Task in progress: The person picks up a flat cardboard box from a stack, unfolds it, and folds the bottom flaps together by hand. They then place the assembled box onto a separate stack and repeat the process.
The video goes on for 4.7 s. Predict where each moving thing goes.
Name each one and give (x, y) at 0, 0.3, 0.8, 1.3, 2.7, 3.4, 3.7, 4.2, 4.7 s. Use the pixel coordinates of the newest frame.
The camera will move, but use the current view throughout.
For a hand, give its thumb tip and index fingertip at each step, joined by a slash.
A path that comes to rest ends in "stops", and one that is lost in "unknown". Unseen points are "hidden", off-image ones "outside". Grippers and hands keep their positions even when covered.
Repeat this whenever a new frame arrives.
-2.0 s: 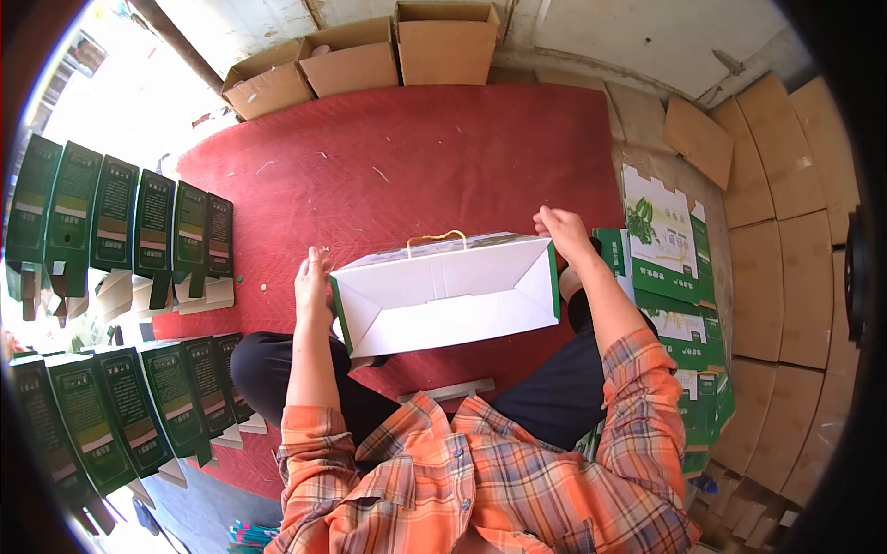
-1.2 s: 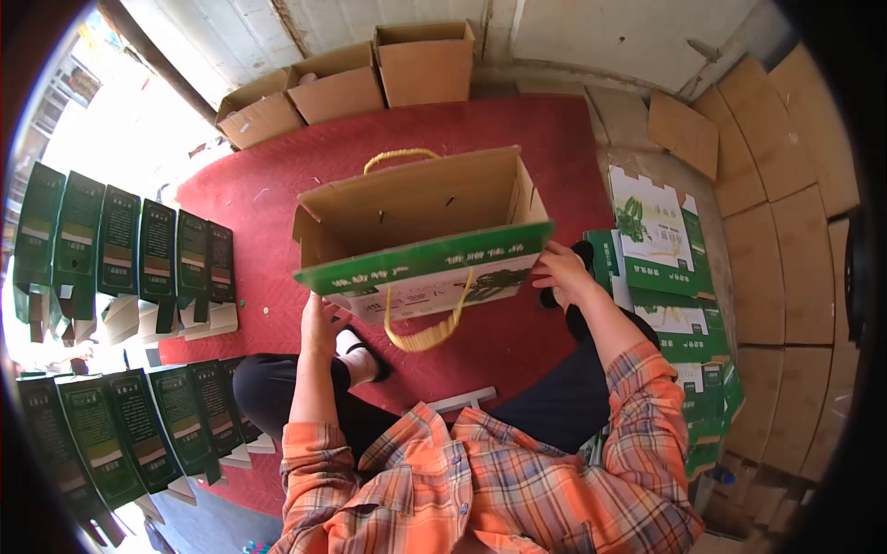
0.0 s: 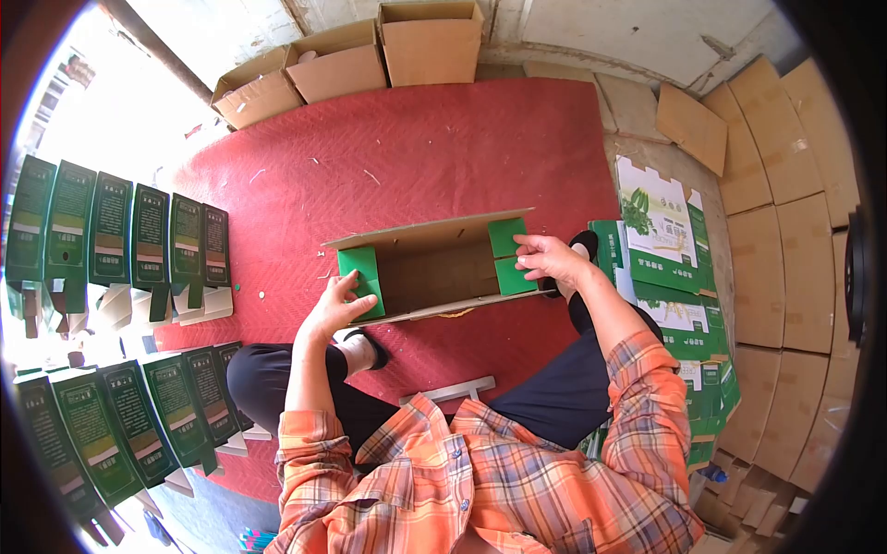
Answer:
green and white cardboard gift box: (435, 266) (434, 268) (438, 269) (436, 271) (433, 267) (426, 257) (349, 181) (249, 203) (258, 240)
left hand: (375, 294)/(355, 270) (379, 319)/(364, 279) (375, 277)/(368, 273) (414, 317)/(409, 265) (406, 313)/(411, 260) (396, 296)/(398, 254) (336, 242)/(301, 194) (250, 243)/(253, 242) (268, 258)/(276, 258)
right hand: (518, 256)/(516, 234) (511, 247)/(519, 237) (515, 239)/(514, 234) (510, 231)/(512, 224) (492, 297)/(483, 245) (488, 286)/(476, 229) (498, 254)/(494, 207) (482, 263)/(475, 230) (472, 268)/(464, 238)

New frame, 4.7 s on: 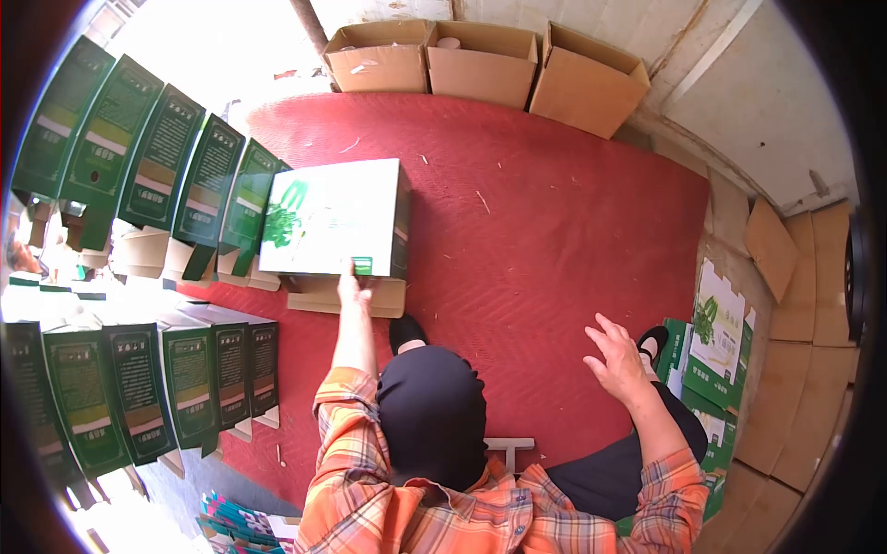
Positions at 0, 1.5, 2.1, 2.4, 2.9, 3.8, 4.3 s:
green and white cardboard gift box: (719, 332) (719, 332) (724, 337) (732, 339) (783, 370) (614, 325) (629, 344)
left hand: (344, 252)/(351, 252) (564, 356)/(575, 321) (549, 359)/(554, 330) (551, 362)/(556, 333) (560, 357)/(564, 323) (537, 356)/(530, 343) (604, 374)/(595, 359)
right hand: (588, 358)/(591, 326) (684, 376)/(701, 368) (689, 377)/(696, 364) (719, 390)/(721, 385) (830, 398)/(828, 390) (720, 341)/(738, 321) (680, 328)/(744, 311)

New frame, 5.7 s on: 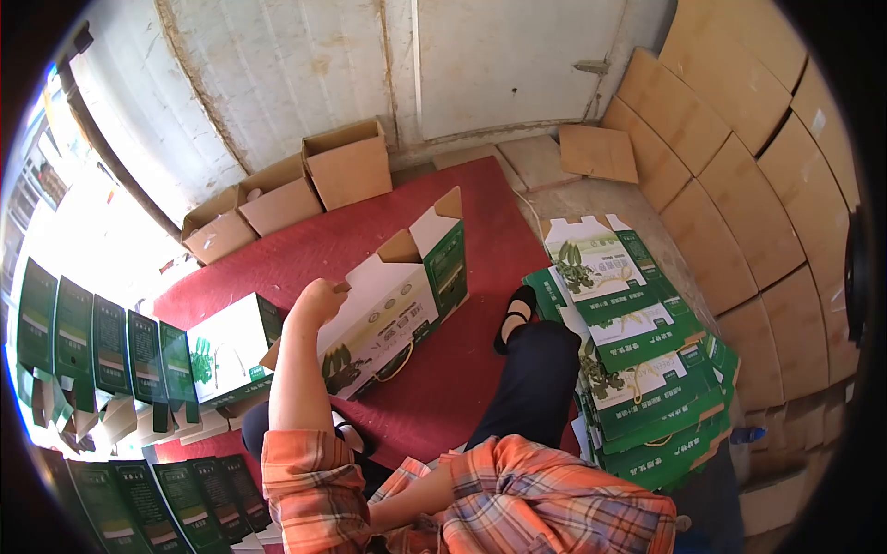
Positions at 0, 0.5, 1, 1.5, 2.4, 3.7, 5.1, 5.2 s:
green and white cardboard gift box: (388, 307) (387, 310) (391, 311) (390, 316) (378, 315) (385, 337) (368, 326) (368, 324)
left hand: (344, 293)/(342, 288) (345, 293)/(342, 291) (350, 303)/(347, 305) (359, 315)/(361, 318) (295, 299)/(299, 297) (355, 364)/(338, 345) (324, 354)/(304, 330) (336, 357)/(329, 334)
right hand: (388, 405)/(371, 385) (358, 509)/(334, 502) (378, 417)/(375, 419) (429, 299)/(418, 295) (458, 315)/(456, 315) (471, 323)/(467, 323) (442, 292)/(440, 275) (432, 298)/(425, 273)

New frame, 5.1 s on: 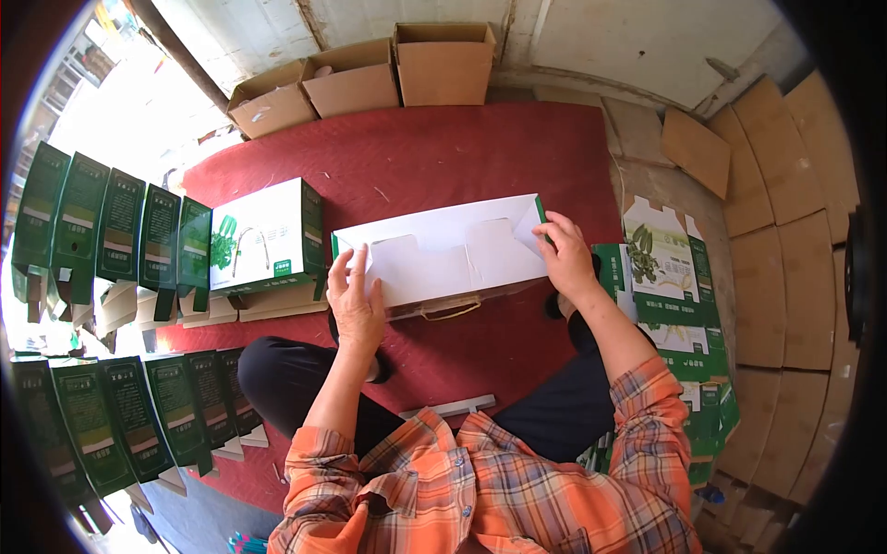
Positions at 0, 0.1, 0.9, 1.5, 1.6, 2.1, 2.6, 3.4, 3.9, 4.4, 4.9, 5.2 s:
green and white cardboard gift box: (439, 258) (439, 256) (443, 259) (445, 260) (446, 258) (443, 240) (448, 267) stops
left hand: (375, 277)/(358, 243) (387, 282)/(387, 254) (413, 310)/(407, 278) (322, 253)/(340, 258) (333, 253)/(356, 257) (316, 256)/(339, 250) (357, 274)/(350, 256) (397, 312)/(382, 275) (390, 274)/(394, 262) (415, 314)/(418, 265) stops
right hand: (533, 243)/(537, 223) (525, 249)/(528, 217) (505, 290)/(494, 260) (553, 218)/(549, 224) (545, 218)/(540, 232) (563, 228)/(552, 233) (554, 257)/(548, 241) (524, 257)/(528, 246) (511, 278)/(518, 243) (507, 300)/(500, 251) (503, 296)/(498, 249) (501, 304)/(496, 247)

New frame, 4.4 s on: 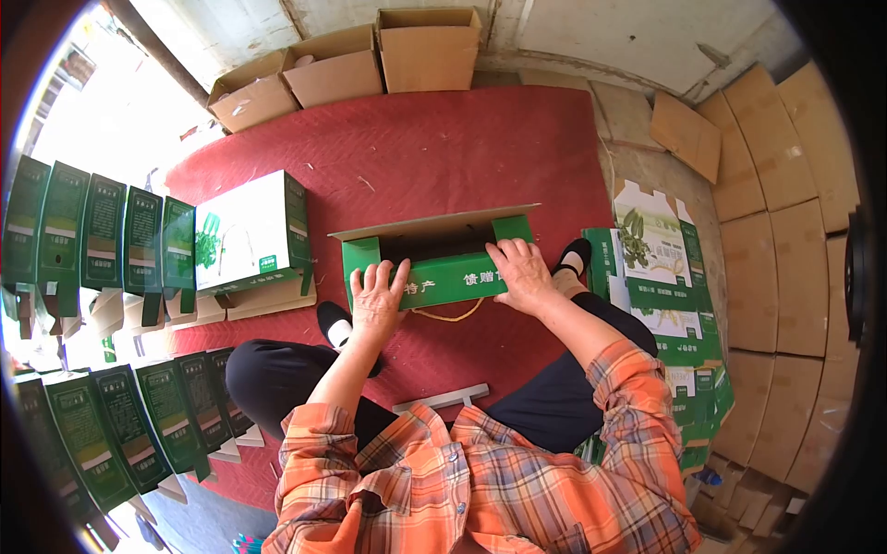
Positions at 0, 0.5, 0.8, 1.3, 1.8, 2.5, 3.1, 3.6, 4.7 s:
green and white cardboard gift box: (439, 262) (439, 260) (438, 260) (423, 239) (238, 165) (218, 227) stops
left hand: (405, 307)/(406, 257) (406, 303)/(407, 255) (409, 308)/(408, 254) (409, 287)/(400, 236) (211, 194)/(224, 192) (215, 253)/(224, 247) (207, 265)/(219, 265) (412, 273)/(418, 243) (434, 299)/(432, 275)
right hand: (499, 289)/(490, 240) (494, 286)/(488, 237) (493, 294)/(486, 235) (503, 279)/(502, 221) (512, 268)/(505, 236) (490, 276)/(484, 248) (504, 276)/(499, 248) (644, 250)/(650, 241) (673, 266)/(676, 261)

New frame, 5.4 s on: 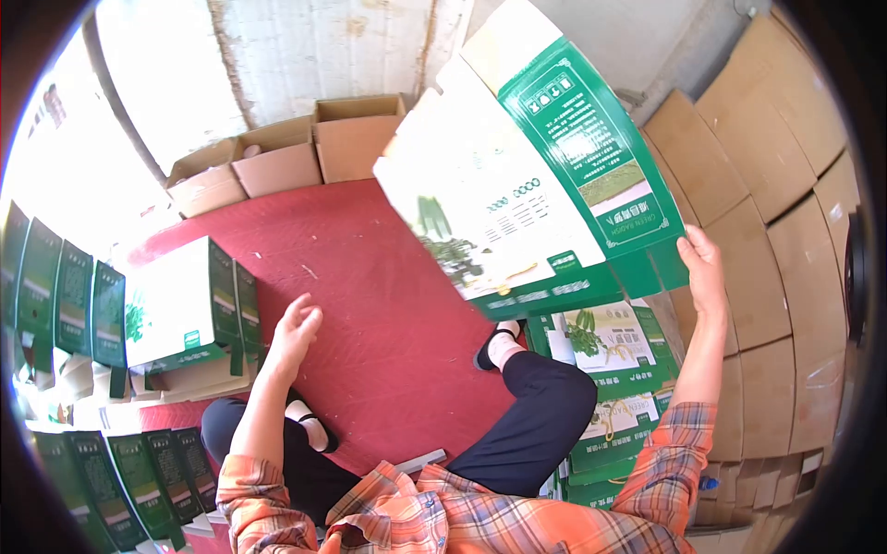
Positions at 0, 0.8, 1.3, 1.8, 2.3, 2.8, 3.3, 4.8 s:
green and white cardboard gift box: (527, 187) (374, 306) (376, 330) (389, 344) (375, 323) (377, 314) stops
left hand: (319, 307)/(309, 293) (271, 324)/(270, 310) (253, 331)/(264, 314) (302, 379)/(298, 368) (242, 318)/(247, 320) (264, 327)/(261, 303) (311, 342)/(270, 299) (328, 341)/(328, 306)
right hand: (677, 234)/(668, 225) (489, 252)/(527, 228) (470, 266)/(513, 228) (472, 274)/(510, 230) (502, 294)/(493, 236) (498, 285)/(482, 239) (500, 283)/(483, 238) (458, 286)/(461, 245)

